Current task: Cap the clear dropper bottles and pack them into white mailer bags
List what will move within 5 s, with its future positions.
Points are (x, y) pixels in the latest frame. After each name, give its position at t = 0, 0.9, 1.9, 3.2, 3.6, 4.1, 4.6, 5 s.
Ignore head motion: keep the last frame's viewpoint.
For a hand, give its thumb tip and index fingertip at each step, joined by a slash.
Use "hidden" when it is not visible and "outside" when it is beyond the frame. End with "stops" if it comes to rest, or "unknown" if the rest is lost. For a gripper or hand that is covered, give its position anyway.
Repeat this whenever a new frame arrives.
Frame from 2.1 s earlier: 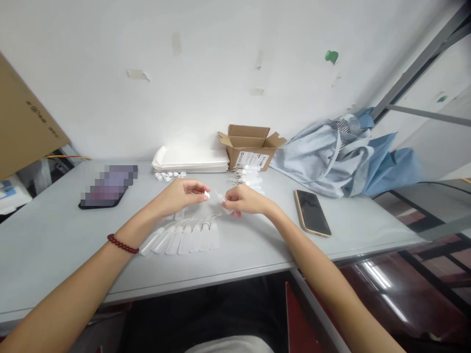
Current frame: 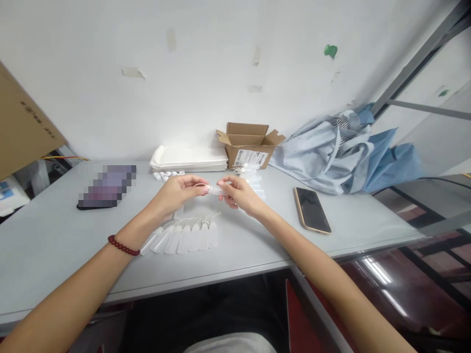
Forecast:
clear dropper bottle: (217, 190) (215, 194) (218, 192) (216, 189) (217, 190) (215, 187) (217, 188) (225, 182)
left hand: (210, 189)/(209, 186) (210, 191)/(202, 203) (212, 192)/(211, 194) (210, 188)/(206, 200) (212, 191)/(211, 195) (209, 184)/(205, 203) (210, 190)/(207, 197) (188, 181)/(190, 173)
right hand: (217, 182)/(221, 185) (214, 183)/(220, 188) (217, 181)/(220, 187) (217, 182)/(221, 192) (217, 178)/(231, 192) (217, 186)/(215, 183) (218, 182)/(220, 190) (226, 173)/(229, 182)

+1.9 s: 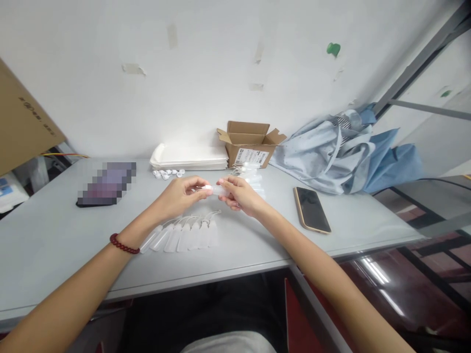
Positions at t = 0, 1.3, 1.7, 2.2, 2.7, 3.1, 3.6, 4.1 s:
clear dropper bottle: (218, 190) (216, 187) (217, 189) (215, 185) (217, 187) (225, 181) (256, 179) (255, 181)
white bottle cap: (208, 188) (207, 187) (208, 187) (206, 185) (207, 187) (215, 180) (248, 179) (246, 180)
left hand: (212, 191)/(211, 192) (210, 186)/(206, 198) (212, 189)/(211, 194) (210, 183)/(205, 201) (210, 189)/(207, 195) (188, 179)/(190, 172) (161, 178)/(164, 174) (162, 180)/(166, 177)
right hand: (218, 180)/(220, 186) (217, 180)/(221, 191) (217, 176)/(232, 191) (217, 185)/(215, 181) (219, 180)/(220, 189) (227, 172)/(229, 180) (254, 177)/(252, 179) (259, 186)/(262, 184)

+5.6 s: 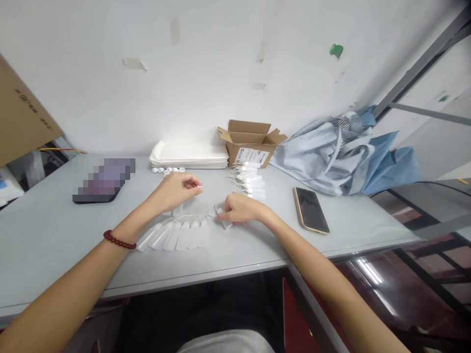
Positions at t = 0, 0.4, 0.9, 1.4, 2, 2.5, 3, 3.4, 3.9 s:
clear dropper bottle: (224, 218) (217, 198) (216, 199) (216, 192) (215, 190) (217, 188) (216, 190) (218, 191) (214, 185)
white bottle cap: (199, 187) (207, 190) (209, 186) (206, 186) (206, 183) (206, 182) (207, 185) (208, 185) (204, 182)
left hand: (203, 189)/(200, 189) (209, 192)/(208, 189) (211, 187)/(211, 187) (209, 187)/(208, 187) (207, 182)/(208, 182) (209, 188)/(210, 192) (210, 187)/(210, 188) (211, 185)/(209, 190) (207, 185)/(206, 186)
right hand: (220, 219)/(234, 223) (215, 200)/(218, 204) (214, 197)/(216, 208) (213, 197)/(217, 193) (216, 187)/(218, 185) (217, 184)/(221, 184) (216, 185)/(222, 184) (216, 184)/(223, 184) (216, 186)/(218, 187)

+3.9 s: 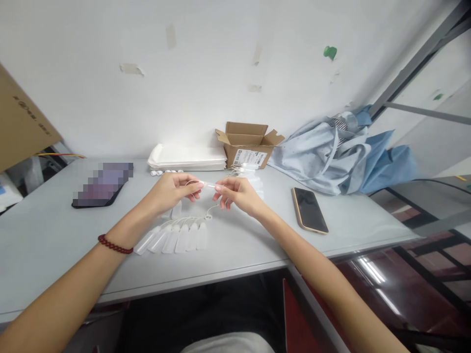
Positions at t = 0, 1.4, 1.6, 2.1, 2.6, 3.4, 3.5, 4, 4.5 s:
clear dropper bottle: (212, 187) (214, 185) (214, 186) (219, 191) (255, 169) (256, 167) (251, 169) (251, 169) hidden
white bottle cap: (202, 184) (206, 184) (206, 185) (209, 189) (246, 168) (246, 166) (244, 167) (244, 167) hidden
left hand: (205, 187)/(204, 189) (208, 183)/(208, 198) (208, 183)/(207, 199) (210, 192)/(212, 197) (208, 198)/(210, 196) (210, 210)/(211, 216) (208, 208)/(211, 213) (204, 208)/(209, 211) (204, 207)/(208, 210)
right hand: (214, 188)/(216, 189) (217, 184)/(217, 185) (216, 189)/(212, 185) (219, 182)/(226, 195) (254, 166)/(253, 168) (257, 165)/(255, 163) (254, 167)/(252, 166) (204, 234)/(223, 238) (204, 230)/(218, 234)

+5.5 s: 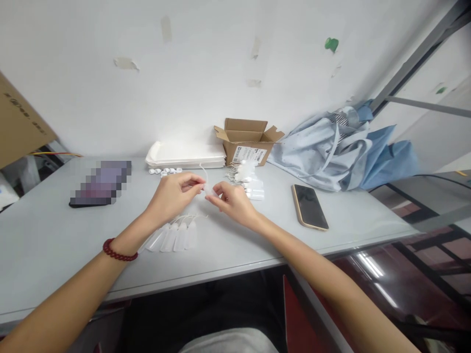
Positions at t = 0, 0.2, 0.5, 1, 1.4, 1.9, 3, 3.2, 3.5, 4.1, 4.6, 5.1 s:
clear dropper bottle: (211, 194) (211, 193) (211, 192) (212, 191) (215, 185) (215, 190) (214, 192) stops
white bottle cap: hidden hidden hidden hidden hidden (167, 174) (203, 186) stops
left hand: (205, 186)/(206, 185) (206, 186)/(206, 185) (208, 186)/(209, 186) (208, 188)/(211, 191) (176, 179)/(177, 182) (168, 180)/(170, 179) (207, 187)/(201, 182) (206, 188)/(200, 183) (205, 191)/(202, 183) (205, 190)/(203, 183) (206, 191)/(207, 189) (206, 188)/(209, 190)
right hand: (206, 198)/(213, 196) (207, 197)/(213, 195) (207, 197)/(211, 191) (208, 197)/(210, 183) (211, 192)/(214, 182) (211, 195)/(212, 186) (209, 197)/(210, 188) (209, 194)/(211, 189) (207, 194)/(209, 192) (207, 194)/(209, 194) (208, 191)/(209, 195) (209, 188)/(213, 191)

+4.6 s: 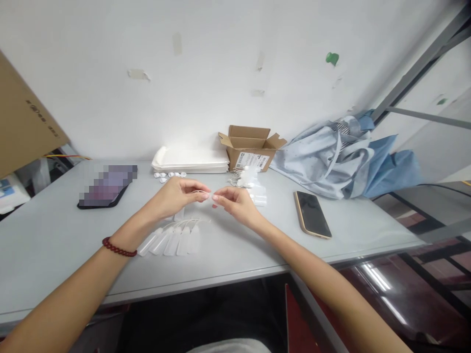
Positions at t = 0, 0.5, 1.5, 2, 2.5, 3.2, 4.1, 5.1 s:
left hand: (210, 195)/(210, 194) (210, 193)/(213, 194) (211, 197)/(202, 212) (211, 200)/(204, 215) (212, 200)/(206, 210) (213, 198)/(212, 198) (216, 196)/(215, 201) (219, 203)/(205, 218)
right hand: (212, 196)/(213, 200) (213, 193)/(217, 196) (215, 193)/(218, 195) (215, 194)/(217, 197) (216, 188)/(220, 197) (218, 192)/(217, 196) (221, 186)/(235, 199) (218, 192)/(236, 201)

